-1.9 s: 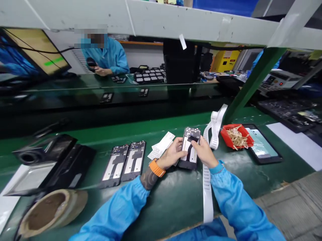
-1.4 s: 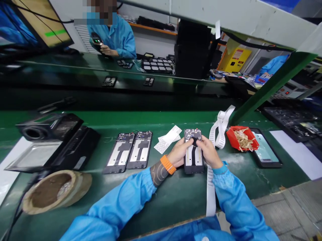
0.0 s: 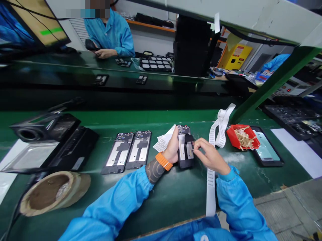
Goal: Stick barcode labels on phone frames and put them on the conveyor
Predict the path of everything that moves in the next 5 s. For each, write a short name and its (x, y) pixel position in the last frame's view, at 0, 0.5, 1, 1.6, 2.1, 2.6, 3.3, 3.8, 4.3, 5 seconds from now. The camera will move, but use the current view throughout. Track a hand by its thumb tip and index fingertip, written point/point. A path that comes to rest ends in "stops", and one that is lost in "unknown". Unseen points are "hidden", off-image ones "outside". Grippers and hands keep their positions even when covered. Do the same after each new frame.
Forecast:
black phone frame: (185, 147) hidden hidden (193, 158) (203, 147) (202, 147) (178, 138) (177, 136) (161, 126) (179, 134)
tan adhesive backing strip: hidden (189, 157) (196, 160) (254, 135) hidden hidden hidden hidden hidden hidden
small barcode label: hidden hidden hidden hidden hidden (210, 149) (190, 151) (178, 155) hidden hidden
right hand: (195, 149)/(196, 153) (189, 148)/(186, 147) (194, 149)/(195, 154) (255, 136)/(253, 134) (214, 151)/(211, 148) (212, 149)/(209, 151) (191, 146)/(194, 147) (179, 153)/(181, 155) (195, 139)/(195, 140) (190, 139)/(187, 139)

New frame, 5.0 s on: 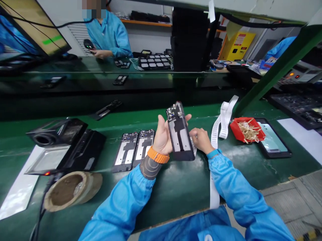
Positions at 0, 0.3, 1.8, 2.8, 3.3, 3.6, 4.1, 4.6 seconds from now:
black phone frame: (180, 131) (190, 154) (180, 150) (180, 149) (182, 144) (185, 145) (188, 146) (189, 147)
left hand: (159, 113)/(179, 110) (177, 128)/(197, 131) (171, 129)/(191, 137) (172, 128)/(191, 136) (168, 127)/(187, 130) (177, 124)/(188, 130) (180, 125)/(184, 134) (181, 126)/(182, 132)
right hand: (193, 135)/(190, 135) (194, 137)/(191, 136) (193, 136)/(191, 138) (199, 136)/(197, 137) (187, 139)/(188, 142) (184, 143)/(185, 145) stops

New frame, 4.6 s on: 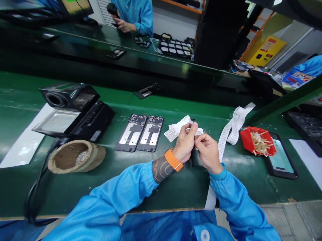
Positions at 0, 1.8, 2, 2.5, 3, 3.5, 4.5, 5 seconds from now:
black phone frame: (193, 144) (173, 67) (165, 67) stops
black phone frame: (148, 90) (148, 90) (148, 90) (148, 90) (148, 90) (148, 90) (148, 90) (197, 86)
long barcode label strip: (221, 147) (221, 147) (221, 147) (217, 155) (219, 163) (220, 165) (222, 165) (225, 146)
small barcode label: hidden hidden hidden hidden hidden hidden (220, 178) (210, 132)
left hand: (197, 121)/(195, 127) (183, 72)/(178, 71) (197, 78)/(195, 79) (216, 163)/(219, 148) (217, 161)/(221, 148) (216, 169)/(223, 161) (217, 174)/(223, 161) (188, 92)/(186, 90)
right hand: (194, 140)/(197, 143) (242, 135)/(240, 135) (238, 138)/(236, 138) (223, 154)/(220, 147) (221, 176)/(220, 165) (220, 180)/(216, 174) (222, 186)/(218, 187) (214, 131)/(210, 131)

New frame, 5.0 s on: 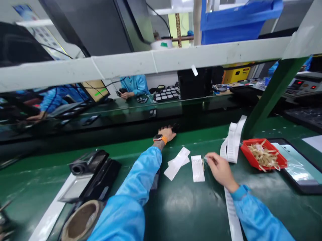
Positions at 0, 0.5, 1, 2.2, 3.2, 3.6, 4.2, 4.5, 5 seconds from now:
black phone frame: (173, 128) (179, 132) (180, 161) (177, 170) (178, 180) (178, 181) (179, 180) (177, 177) (178, 176)
white sticker sheet: (198, 168) (198, 168) (198, 168) (198, 168) (198, 168) (198, 168) (200, 178) (198, 176) (194, 178)
small barcode label: (206, 159) (210, 158) (182, 181) hidden hidden hidden hidden hidden hidden
left hand: (178, 126)/(177, 126) (180, 126)/(181, 126) (173, 147)/(187, 146) (177, 152)/(186, 153) (179, 155)/(196, 164) (180, 156)/(197, 165) (176, 153)/(193, 163) (173, 151)/(189, 157) (172, 151)/(187, 155)
right hand: (208, 156)/(205, 157) (212, 157)/(212, 156) (184, 181)/(185, 181) (186, 174)/(185, 174) (198, 163)/(193, 162) (198, 163)/(195, 164) (198, 163)/(197, 166) (198, 162)/(198, 165) (194, 164)/(194, 166)

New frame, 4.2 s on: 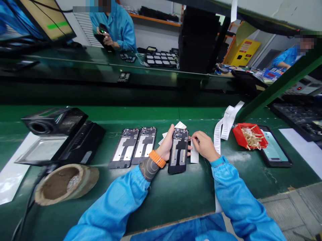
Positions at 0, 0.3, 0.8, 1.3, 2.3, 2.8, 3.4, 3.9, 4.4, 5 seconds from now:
white sticker sheet: (195, 151) (195, 149) (190, 150) (194, 145) (193, 137) stops
left hand: (173, 125)/(191, 137) (171, 124)/(188, 132) (169, 123)/(185, 129) (166, 124)/(185, 125) (178, 122)/(181, 128) (181, 124)/(181, 129) (183, 124)/(182, 131) (182, 124)/(183, 132) (184, 124)/(183, 131) (185, 124)/(184, 133)
right hand: (194, 138)/(192, 141) (196, 137)/(195, 140) (191, 138)/(190, 141) (197, 132)/(197, 135) (184, 144)/(187, 146) (185, 145)/(189, 148) (184, 146)/(189, 149) (185, 147)/(189, 149) stops

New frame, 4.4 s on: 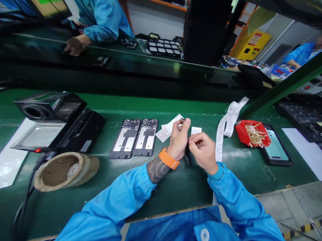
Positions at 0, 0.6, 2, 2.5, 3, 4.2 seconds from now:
black phone frame: (187, 143) (188, 144) (188, 145) (188, 145) (184, 141) (202, 134)
left hand: (189, 118)/(186, 125) (190, 118)/(188, 126) (186, 117)/(187, 124) (187, 117)/(187, 126) (183, 119)/(183, 126) (192, 123)/(194, 126)
right hand: (189, 142)/(191, 143) (189, 142)/(191, 143) (189, 140)/(191, 142) (189, 141)/(192, 143) (190, 142)/(190, 144) (196, 142)/(194, 146)

